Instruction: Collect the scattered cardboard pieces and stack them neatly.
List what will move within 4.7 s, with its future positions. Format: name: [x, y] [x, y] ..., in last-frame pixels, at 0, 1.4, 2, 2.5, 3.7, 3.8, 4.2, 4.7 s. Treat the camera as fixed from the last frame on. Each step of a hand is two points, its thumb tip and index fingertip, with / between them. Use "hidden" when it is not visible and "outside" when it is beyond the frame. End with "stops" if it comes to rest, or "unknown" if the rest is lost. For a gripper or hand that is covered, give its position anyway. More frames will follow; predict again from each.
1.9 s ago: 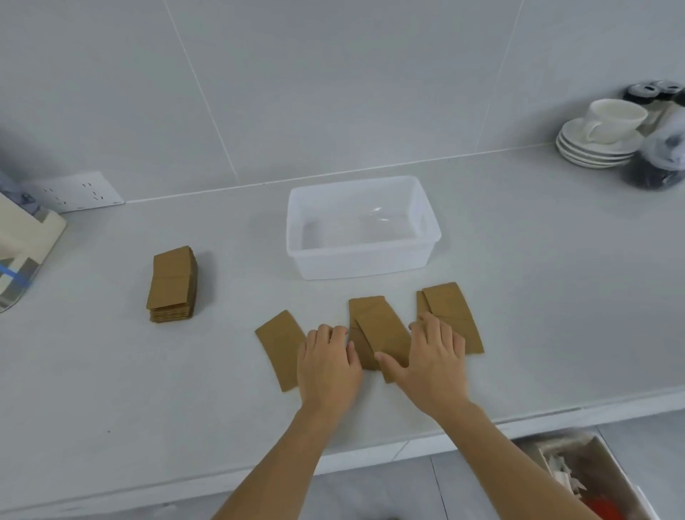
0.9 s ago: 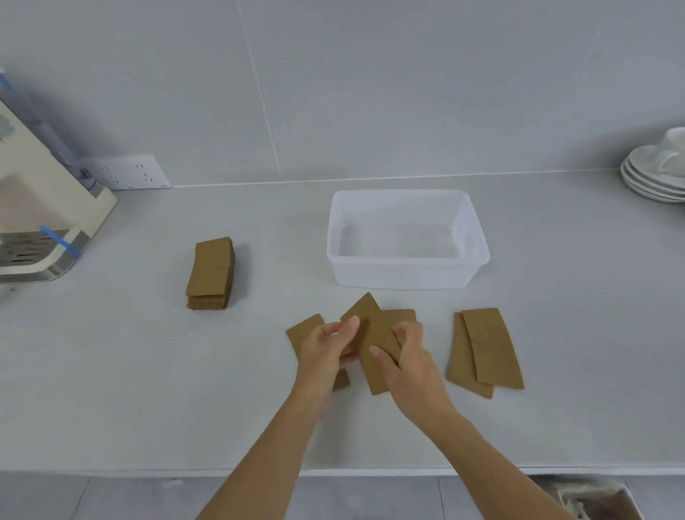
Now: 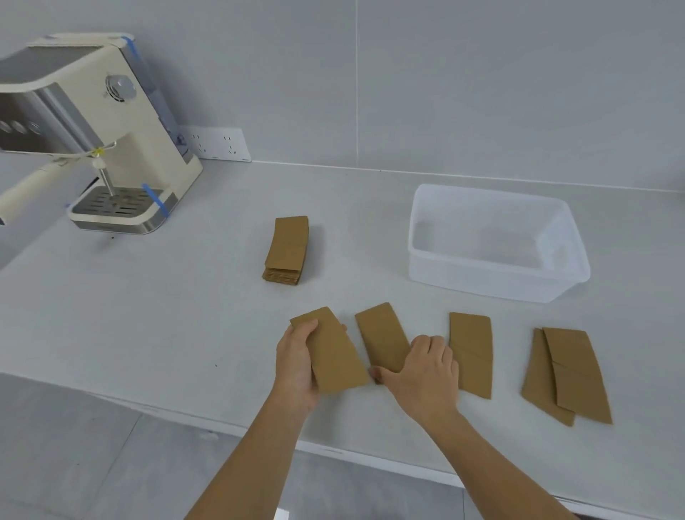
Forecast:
brown cardboard piece: [384, 338] [400, 343] [414, 349] hidden hidden hidden hidden hidden
brown cardboard piece: [471, 353] [471, 353] [475, 338] [459, 322] [500, 353] [502, 355] [506, 363] [496, 364]
pair of brown cardboard pieces: [568, 374] [568, 374] [568, 374] [568, 374] [565, 357] [563, 357] [552, 354] [528, 343]
left hand: [321, 320]/[328, 318] [399, 308]/[401, 293] [415, 302]/[410, 298] [442, 298]/[433, 298] [485, 313]/[484, 298] [486, 314]/[486, 299] [489, 320]/[488, 305] [476, 314]/[476, 301]
right hand: [367, 361]/[411, 346] [410, 349]/[421, 347] [446, 352]/[495, 342] [440, 340]/[472, 316] [524, 359]/[582, 359] [525, 360]/[579, 359] [535, 365]/[577, 348] [513, 351]/[548, 333]

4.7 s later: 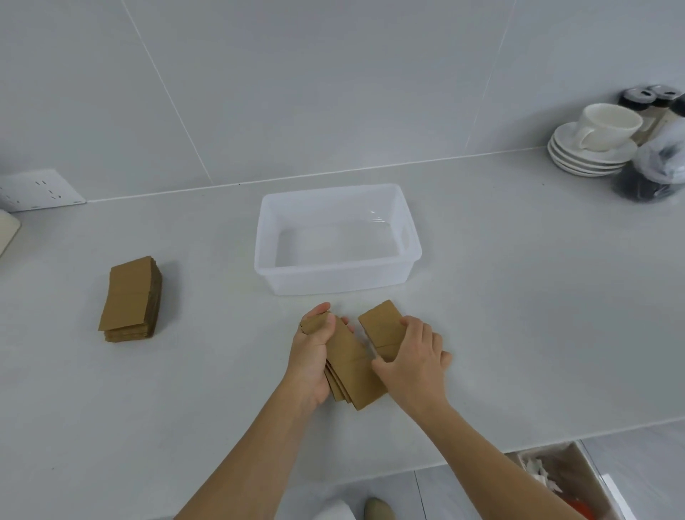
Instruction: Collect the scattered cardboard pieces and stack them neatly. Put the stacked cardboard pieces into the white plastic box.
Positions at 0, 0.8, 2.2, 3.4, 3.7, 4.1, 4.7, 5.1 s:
pair of brown cardboard pieces: [385, 329] [367, 320] [120, 297] hidden hidden hidden hidden hidden
stack of brown cardboard pieces: [132, 298] [132, 298] [132, 298] [143, 297] [132, 298] [126, 296] [144, 284] [132, 306]
left hand: [334, 316]/[334, 303] [327, 300]/[327, 298] [141, 270]/[143, 267] [118, 273]/[121, 287] [128, 265]/[133, 285] [127, 268]/[139, 278] [125, 285]/[152, 269] [89, 303]/[99, 272]
right hand: [372, 342]/[402, 314] [360, 338]/[381, 305] [144, 286]/[151, 284] [128, 281]/[143, 284] [121, 280]/[129, 286] [105, 281]/[129, 283] [131, 314]/[159, 267] [154, 323]/[148, 278]

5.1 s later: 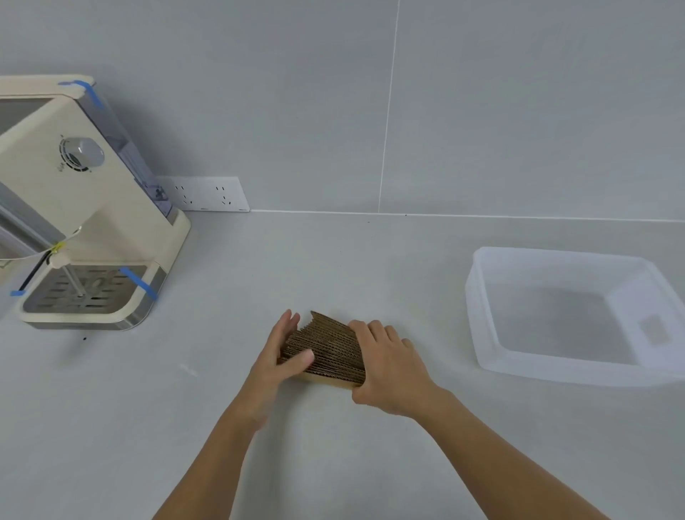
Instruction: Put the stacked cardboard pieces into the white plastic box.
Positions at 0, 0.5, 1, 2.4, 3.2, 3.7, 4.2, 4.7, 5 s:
stack of brown cardboard pieces: [326, 351] [339, 351] [352, 348] [363, 357] [366, 361] stops
left hand: [318, 356]/[297, 306] [320, 327]/[326, 316] [324, 312]/[332, 323] [335, 327]/[343, 336] [359, 372]/[342, 319] [355, 397]/[335, 334] [353, 398]/[342, 332] [352, 397]/[337, 340] [345, 399]/[341, 337]
right hand: [355, 380]/[347, 323] [365, 379]/[353, 312] [362, 355]/[381, 311] [388, 333]/[384, 329] [373, 391]/[387, 330] [395, 403]/[397, 322] [395, 397]/[396, 331] [397, 399]/[393, 339] [397, 398]/[393, 341]

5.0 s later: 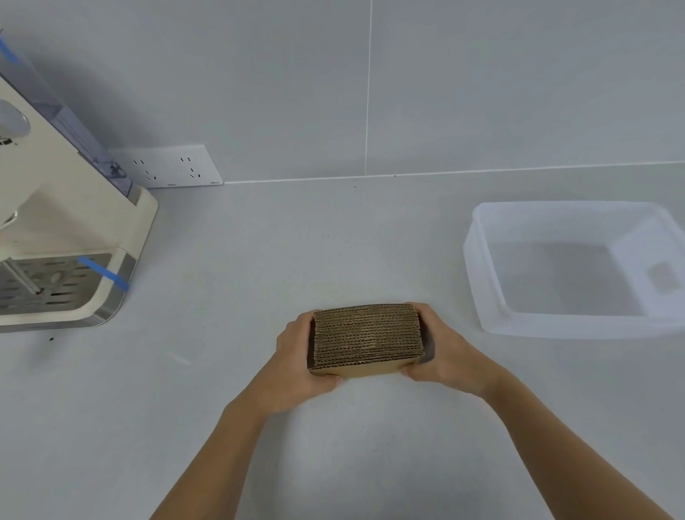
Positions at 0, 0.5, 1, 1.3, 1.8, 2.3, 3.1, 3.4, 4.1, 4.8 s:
stack of brown cardboard pieces: [366, 339] [367, 337] [368, 336] [379, 323] [470, 273] [635, 218] [592, 248] [553, 259] [520, 277] [508, 279]
left hand: [346, 378]/[336, 314] [343, 374]/[332, 315] [340, 370]/[331, 317] [344, 344]/[339, 299] [425, 266]/[417, 228] [645, 178]/[584, 166] [580, 216]/[566, 221] [549, 223]/[542, 228] [518, 247]/[510, 257] [508, 239]/[521, 237]
right hand: [401, 371]/[392, 312] [402, 373]/[393, 307] [402, 365]/[392, 313] [418, 352]/[411, 301] [515, 321]/[500, 262] [671, 262]/[623, 242] [618, 275]/[591, 275] [577, 291]/[540, 288] [536, 303]/[508, 301] [520, 295]/[505, 284]

